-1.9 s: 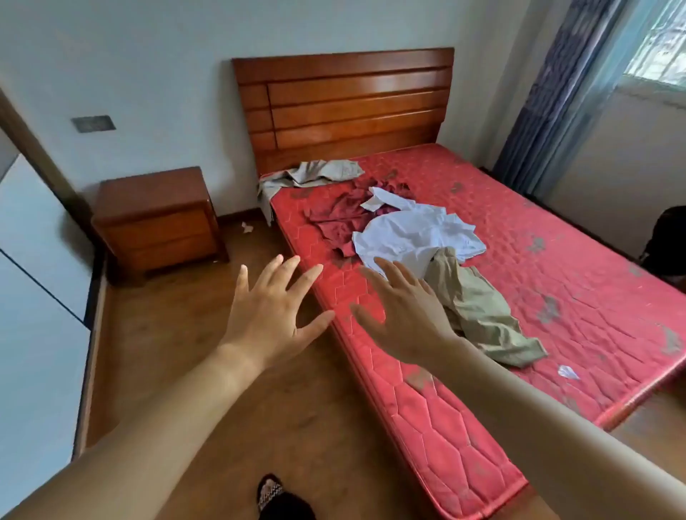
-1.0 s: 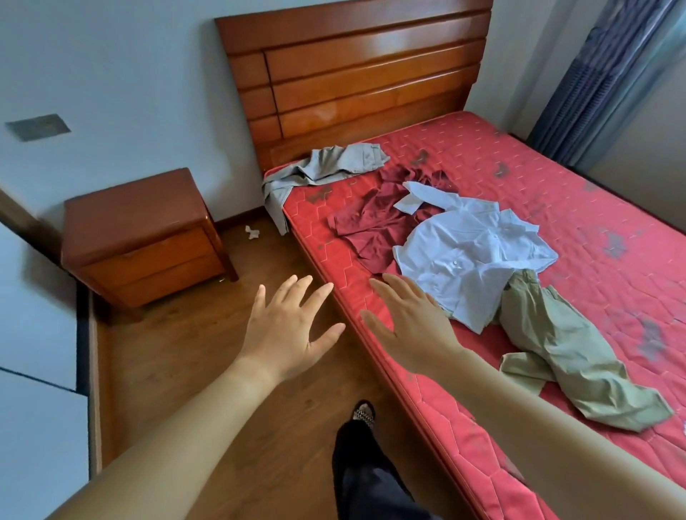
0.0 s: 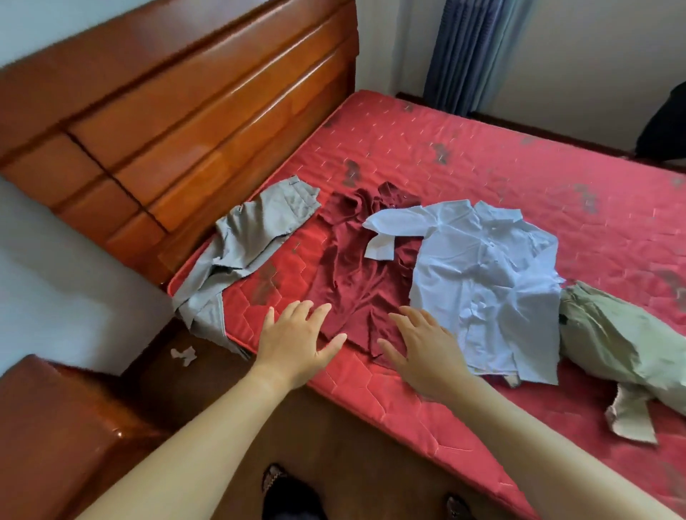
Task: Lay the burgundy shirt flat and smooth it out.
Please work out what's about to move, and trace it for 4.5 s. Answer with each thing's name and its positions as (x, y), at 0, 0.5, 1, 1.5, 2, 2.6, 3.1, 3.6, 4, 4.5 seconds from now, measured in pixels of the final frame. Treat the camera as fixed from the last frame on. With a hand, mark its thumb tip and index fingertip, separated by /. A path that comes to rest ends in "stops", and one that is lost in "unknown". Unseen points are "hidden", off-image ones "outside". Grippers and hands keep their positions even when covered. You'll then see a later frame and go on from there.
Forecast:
burgundy short-sleeved shirt: (361, 273) (361, 273) (361, 273) (366, 289) (355, 306) (348, 322) (346, 330) (345, 326) (344, 324) (362, 313)
white long-sleeved shirt: (485, 279) (485, 279) (485, 279) (485, 279) (485, 279) (485, 279) (485, 279) (485, 279) (477, 303) (488, 304)
left hand: (342, 333)/(328, 301) (325, 306)/(321, 291) (335, 341)/(337, 325) (332, 332)/(333, 330) (324, 337)/(331, 331) (322, 345)/(325, 332) (323, 334)/(326, 323) (339, 302)/(340, 291) (339, 301)/(338, 287) (380, 309)/(381, 293)
right hand: (378, 338)/(389, 314) (355, 320)/(363, 308) (357, 351)/(371, 332) (371, 348)/(371, 346) (364, 348)/(367, 339) (360, 352)/(364, 341) (357, 336)/(361, 325) (356, 302)/(366, 293) (365, 294)/(368, 294) (434, 309)/(445, 299)

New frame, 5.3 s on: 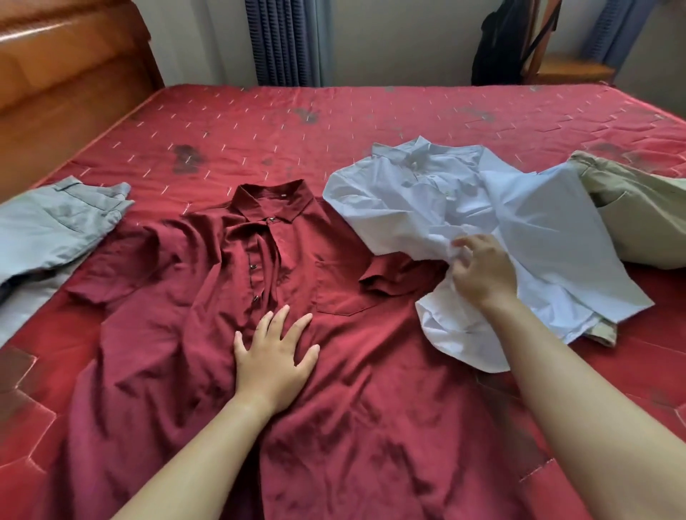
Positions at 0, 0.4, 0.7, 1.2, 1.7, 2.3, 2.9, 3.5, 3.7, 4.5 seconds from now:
burgundy short-sleeved shirt: (281, 359) (263, 382) (266, 374) (275, 370) (224, 385) (197, 364) (204, 365) (233, 363) (231, 364) (208, 373)
white long-sleeved shirt: (477, 241) (469, 246) (477, 243) (496, 243) (457, 254) (466, 249) (460, 240) stops
left hand: (316, 343)/(308, 310) (294, 356)/(284, 322) (346, 313)/(334, 286) (339, 323)/(325, 293) (251, 349)/(241, 315) (283, 321)/(269, 299) (285, 335)/(286, 295) (275, 323)/(276, 291) (194, 324)/(195, 299) (129, 351)/(131, 316)
right hand: (460, 257)/(453, 245) (394, 280)/(392, 257) (400, 272)/(394, 250) (426, 257)/(421, 237) (277, 326)/(284, 297) (349, 276)/(343, 270) (314, 295)/(333, 266) (295, 305)/(298, 279) (310, 308)/(318, 287) (147, 337)/(147, 306)

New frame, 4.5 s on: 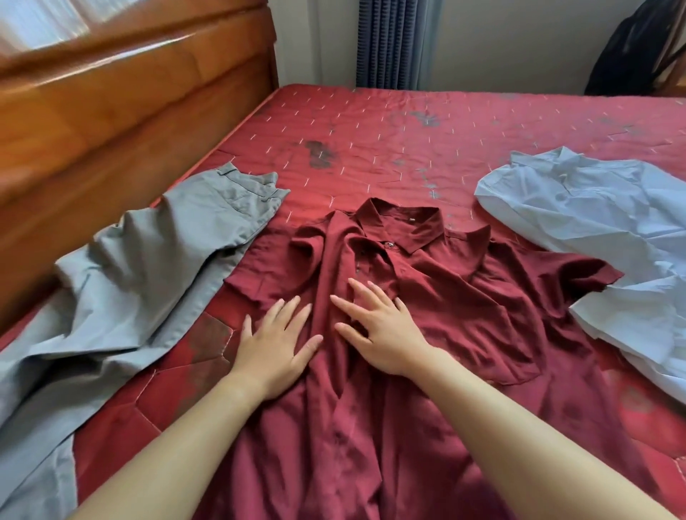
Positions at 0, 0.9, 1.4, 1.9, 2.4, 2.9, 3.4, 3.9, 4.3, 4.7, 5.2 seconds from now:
burgundy short-sleeved shirt: (386, 370) (393, 355) (399, 342) (421, 376) (423, 404) (441, 424) (451, 434) (473, 458) (455, 438) (441, 424) (443, 450)
left hand: (318, 336)/(309, 301) (358, 280)/(358, 253) (378, 269)/(376, 243) (420, 369)/(415, 331) (385, 399)/(365, 360) (442, 437)/(440, 410) (391, 483)/(379, 452) (346, 491)/(362, 460) outside (233, 486)/(225, 450) outside
right hand: (338, 325)/(332, 294) (411, 269)/(414, 248) (424, 270)/(426, 253) (516, 372)/(520, 333) (475, 423)/(463, 373) (510, 428)/(496, 385) (477, 438)/(455, 393) (448, 459)/(430, 417) (404, 482)/(383, 424) (356, 503)/(341, 428) (365, 503)/(351, 438)

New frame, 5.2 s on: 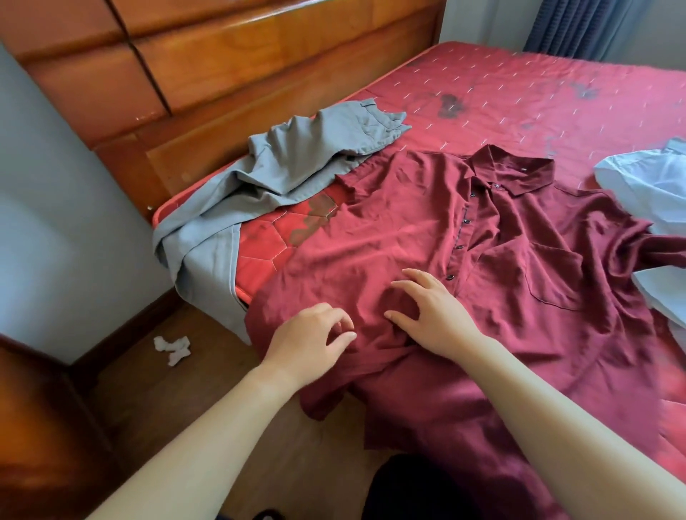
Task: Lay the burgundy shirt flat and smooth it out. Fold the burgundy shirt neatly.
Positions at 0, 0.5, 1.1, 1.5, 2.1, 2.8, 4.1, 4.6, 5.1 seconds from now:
burgundy short-sleeved shirt: (450, 300) (468, 319) (457, 316) (450, 292) (463, 258) (503, 222) (502, 207) (434, 238) (422, 200)
left hand: (355, 332)/(351, 329) (371, 379)/(364, 380) (423, 309)/(424, 284) (450, 271)/(446, 251) (539, 231)/(536, 222) (658, 240)/(658, 236) (510, 158)/(504, 161) (420, 202)/(414, 199) (386, 149)/(390, 146)
right hand: (385, 311)/(391, 279) (404, 343)/(406, 306) (448, 308)/(455, 274) (509, 288)/(517, 270) (662, 242)/outside outside (623, 238)/(642, 225) (457, 226)/(479, 214) (434, 193)/(450, 186)

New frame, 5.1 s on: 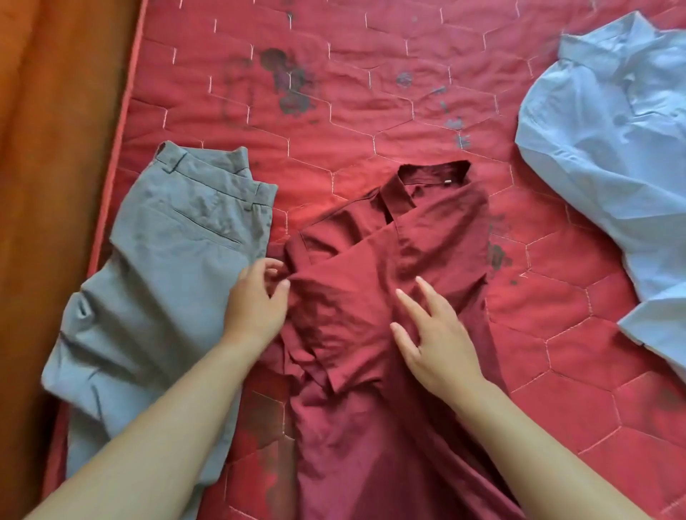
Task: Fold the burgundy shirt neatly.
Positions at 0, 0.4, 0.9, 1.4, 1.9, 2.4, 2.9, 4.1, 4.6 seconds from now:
burgundy short-sleeved shirt: (391, 354) (389, 341) (429, 307) (428, 303) (425, 300) (409, 291) (401, 310) (426, 335) (441, 383)
left hand: (284, 281)/(284, 268) (375, 306)/(366, 265) (373, 247)/(370, 214) (318, 204)/(307, 183) (338, 228)/(326, 205) (302, 185)/(302, 174) (359, 275)/(354, 233) (432, 366)/(431, 355) (511, 445)/(507, 410)
right hand: (393, 324)/(398, 289) (410, 290)/(417, 255) (451, 252)/(467, 220) (395, 265)/(407, 226) (406, 259)/(417, 225) (432, 270)/(445, 237) (424, 286)/(437, 251) (497, 376)/(495, 353) (595, 477)/(602, 433)

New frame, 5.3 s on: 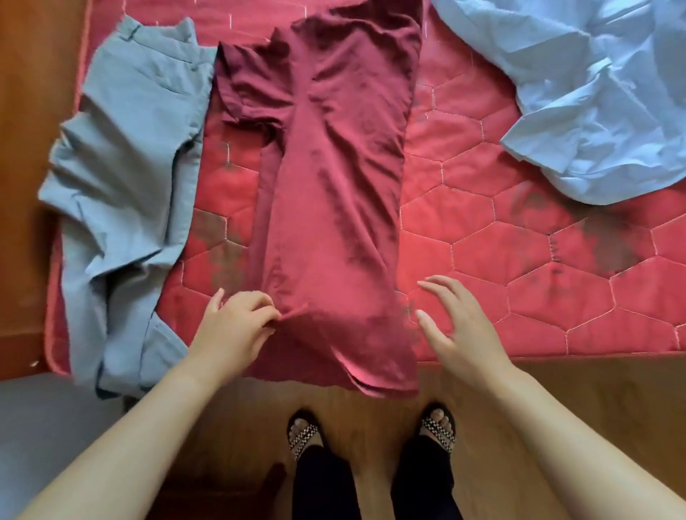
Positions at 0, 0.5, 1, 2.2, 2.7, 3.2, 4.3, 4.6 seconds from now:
burgundy short-sleeved shirt: (332, 204) (322, 208) (319, 200) (332, 149) (309, 111) (343, 137) (344, 151) (340, 126)
left hand: (265, 337)/(277, 325) (262, 297)/(252, 270) (262, 260)/(244, 237) (246, 102)/(212, 68) (255, 61)/(237, 10) (337, 111)/(346, 96) (329, 131)/(336, 107) (319, 71)/(322, 48)
right hand: (416, 312)/(416, 283) (347, 302)/(371, 264) (337, 254)/(351, 221) (266, 111)/(270, 83) (341, 110)/(354, 83) (402, 111)/(409, 94) (355, 130)/(366, 97) (351, 70)/(359, 43)

